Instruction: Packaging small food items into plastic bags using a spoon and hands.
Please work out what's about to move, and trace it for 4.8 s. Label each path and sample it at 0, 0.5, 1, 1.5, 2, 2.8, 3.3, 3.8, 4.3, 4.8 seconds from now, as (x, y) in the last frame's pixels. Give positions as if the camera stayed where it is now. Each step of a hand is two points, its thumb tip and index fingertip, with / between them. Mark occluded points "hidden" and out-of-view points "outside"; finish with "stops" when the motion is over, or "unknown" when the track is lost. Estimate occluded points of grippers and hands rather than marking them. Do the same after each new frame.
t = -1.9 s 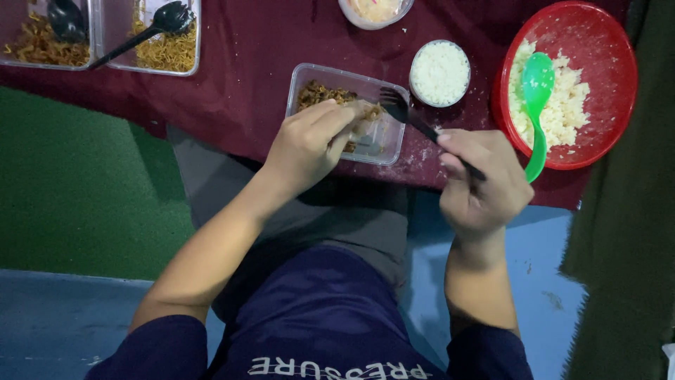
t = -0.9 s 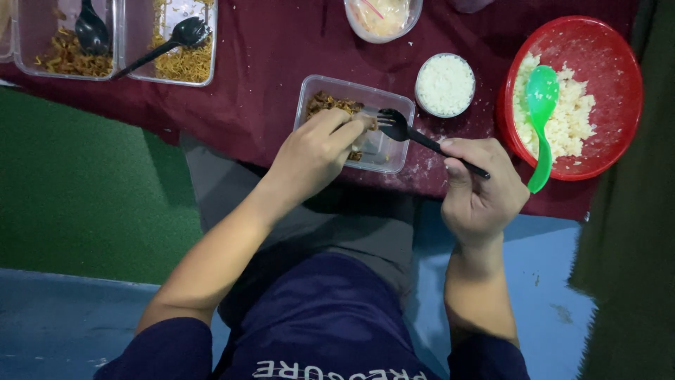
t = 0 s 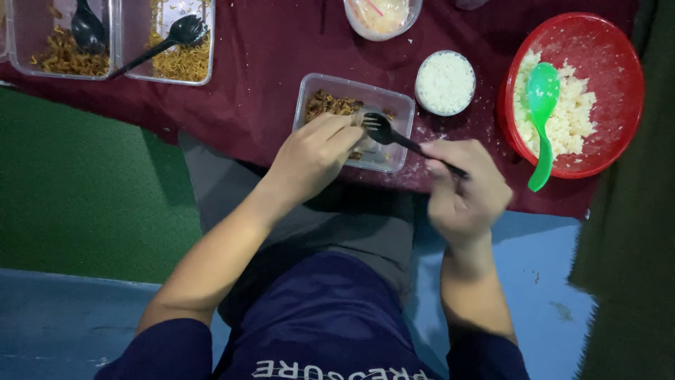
black plastic spork: (413, 146) (410, 136) (404, 149) (421, 142) (438, 135) (431, 146) (407, 143) (406, 147) (406, 148) (400, 147)
small zip bag of brown food: (361, 129) (341, 110) (343, 112) (348, 114) (367, 126) (367, 134) (367, 136) (371, 145) stops
left hand: (354, 135)/(360, 134) (338, 109)/(339, 117) (340, 109)/(340, 119) (344, 112)/(346, 115) (364, 131)/(369, 130) (362, 133)/(362, 137) (362, 138)/(370, 136) (361, 143)/(374, 133) (366, 147)/(369, 142) (365, 144)/(366, 142)
right hand: (432, 159)/(428, 149) (434, 130)/(424, 131) (429, 143)/(419, 141) (461, 141)/(448, 137) (459, 139)/(455, 136) (435, 164)/(434, 153) (409, 150)/(408, 146) stops

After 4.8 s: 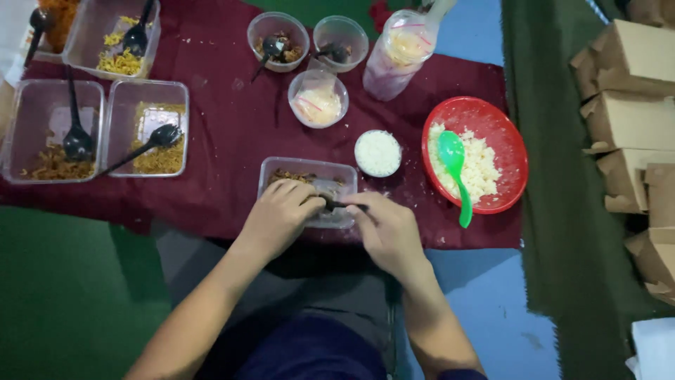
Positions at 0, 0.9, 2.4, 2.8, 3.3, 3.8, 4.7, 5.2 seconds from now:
small zip bag of brown food: (322, 207) (320, 202) (301, 204) (335, 236) (322, 227) (328, 227) stops
left hand: (319, 208)/(319, 206) (316, 206)/(319, 203) (318, 190)/(314, 192) (340, 229)/(340, 230) (331, 242)/(325, 220) (325, 226)/(329, 224) (322, 224)/(323, 221) (327, 226)/(328, 224)
right hand: (351, 206)/(344, 203) (354, 204)/(344, 201) (369, 207)/(383, 199) (330, 236)/(333, 228) (331, 226)/(336, 214) (330, 226)/(331, 226) stops

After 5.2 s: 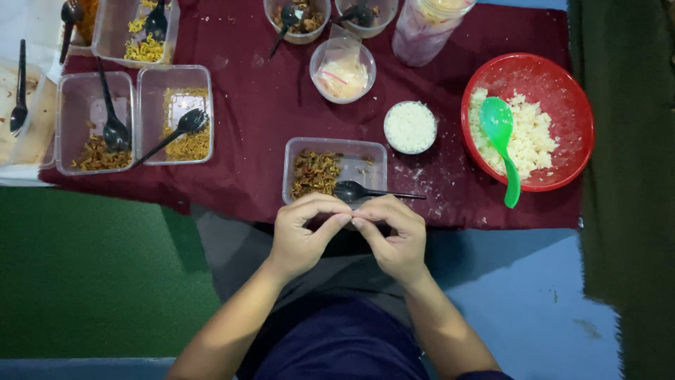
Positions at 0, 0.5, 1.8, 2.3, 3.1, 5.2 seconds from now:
clear tub of brown fried food: (335, 173) (335, 173) (335, 173) (335, 173) (331, 174) (211, 37)
black plastic spork: (379, 193) (379, 193) (379, 193) (379, 193) (380, 180) (228, 8)
small zip bag of brown food: (351, 217) (351, 214) (357, 225) (290, 117) (286, 99) (286, 99)
left hand: (350, 214)/(351, 212) (344, 211)/(346, 209) (339, 221)/(339, 224) (269, 111)/(276, 113) (281, 155)/(283, 159) (90, 89)/(76, 84)
right hand: (354, 215)/(355, 214) (352, 214)/(354, 212) (349, 219)/(355, 217) (382, 204)/(385, 193) (382, 191)/(381, 182) (227, 71)/(229, 31)

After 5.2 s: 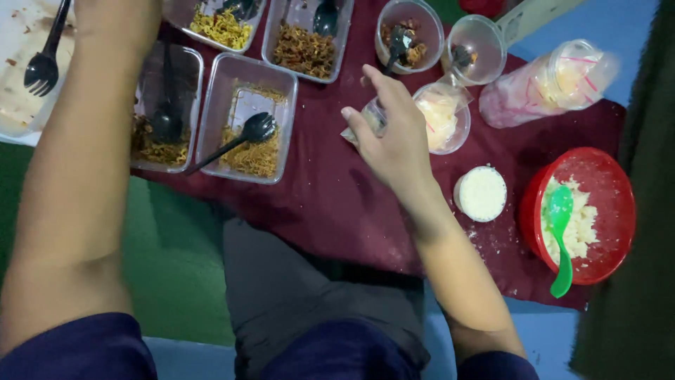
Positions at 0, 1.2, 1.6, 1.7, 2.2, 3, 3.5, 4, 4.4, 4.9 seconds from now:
clear tub of orange shredded food: hidden hidden (401, 221) (406, 225) (408, 233) stops
black plastic spork: hidden hidden (390, 222) (395, 225) (407, 233) (447, 258) (493, 264) (493, 298) hidden hidden
small clear zip bag with red strip: hidden hidden hidden hidden hidden hidden hidden (446, 220) (422, 273) (433, 316)
left hand: (142, 59)/(129, 52) (176, 93)/(182, 90) (362, 261)/(365, 255) (367, 261)/(369, 254) (368, 238)/(375, 224) (441, 247)/(439, 245) (457, 98)/(468, 89) (427, 209)/(422, 212) (404, 278)/(401, 275) (436, 321)/(439, 301)
right hand: (348, 110)/(365, 68) (428, 218)/(452, 189) (457, 274)/(477, 252) (458, 274)/(478, 254) (455, 269)/(473, 254) (460, 277)/(458, 273) (516, 280)/(512, 267) (533, 271)/(512, 270) (438, 276)/(438, 270) (436, 316)/(434, 313)

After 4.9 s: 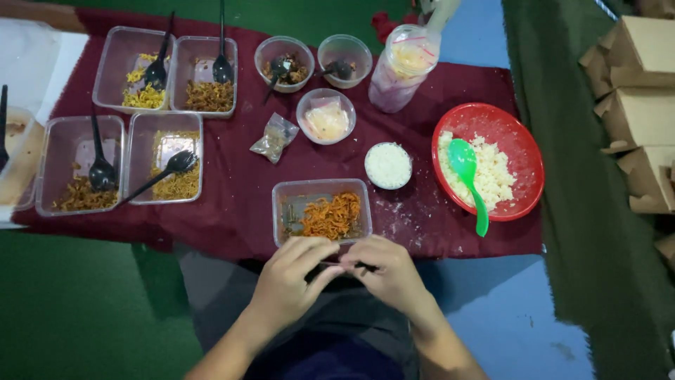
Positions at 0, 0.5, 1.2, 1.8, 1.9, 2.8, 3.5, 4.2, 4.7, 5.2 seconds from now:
black plastic spork: hidden hidden hidden hidden hidden hidden hidden (397, 230) (376, 209) (362, 221)
small clear zip bag with red strip: (337, 263) (331, 240) (311, 209) (315, 210) (322, 216) (343, 236) (331, 227) (309, 209) (294, 202) (296, 202)
left hand: (339, 266)/(336, 246) (309, 219)/(312, 222) (289, 205)/(291, 208) (300, 213)/(300, 212) (314, 224)/(313, 222) (329, 251)/(324, 253) (322, 231)/(325, 232) (304, 226)/(306, 221) (290, 211)/(290, 210) (296, 210)/(292, 208)
right hand: (343, 263)/(342, 262) (350, 243)/(353, 235) (368, 209)/(376, 205) (369, 207)/(378, 206) (348, 237)/(352, 231) (349, 249)/(354, 258) (354, 237)/(352, 235) (424, 208)/(402, 201) (379, 217)/(385, 208) (373, 222)/(373, 219)

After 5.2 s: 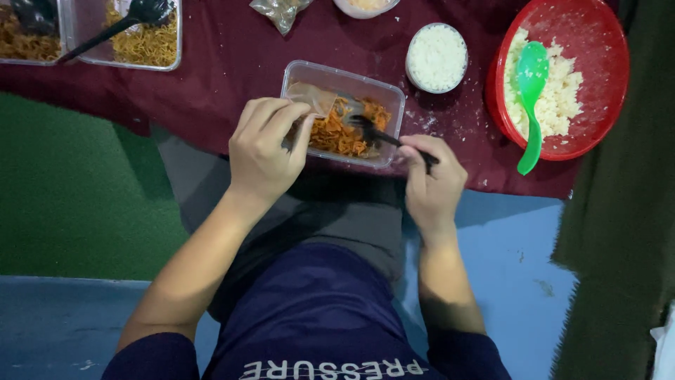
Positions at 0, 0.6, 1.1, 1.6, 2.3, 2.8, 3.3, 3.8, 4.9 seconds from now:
black plastic spork: (392, 140) (399, 134) (398, 129) (435, 107) (437, 104) (402, 114) (414, 124) (425, 126) (381, 132)
small clear zip bag with red strip: (312, 101) (309, 97) (311, 97) (347, 102) (347, 108) (345, 109) (353, 115) (335, 107) (317, 112)
left hand: (310, 112)/(307, 109) (308, 108)/(305, 104) (315, 109)/(309, 106) (348, 107)/(346, 104) (338, 108)/(342, 107) (349, 113)/(348, 108) (350, 114)/(348, 112) (323, 112)/(325, 108) (310, 125)/(307, 123)
right hand: (407, 143)/(406, 139) (426, 136)/(422, 132) (433, 129)/(424, 124) (483, 101)/(472, 101) (467, 98)/(461, 100) (419, 116)/(412, 110) (429, 126)/(420, 122) (446, 129)/(439, 130) (411, 129)/(403, 127)

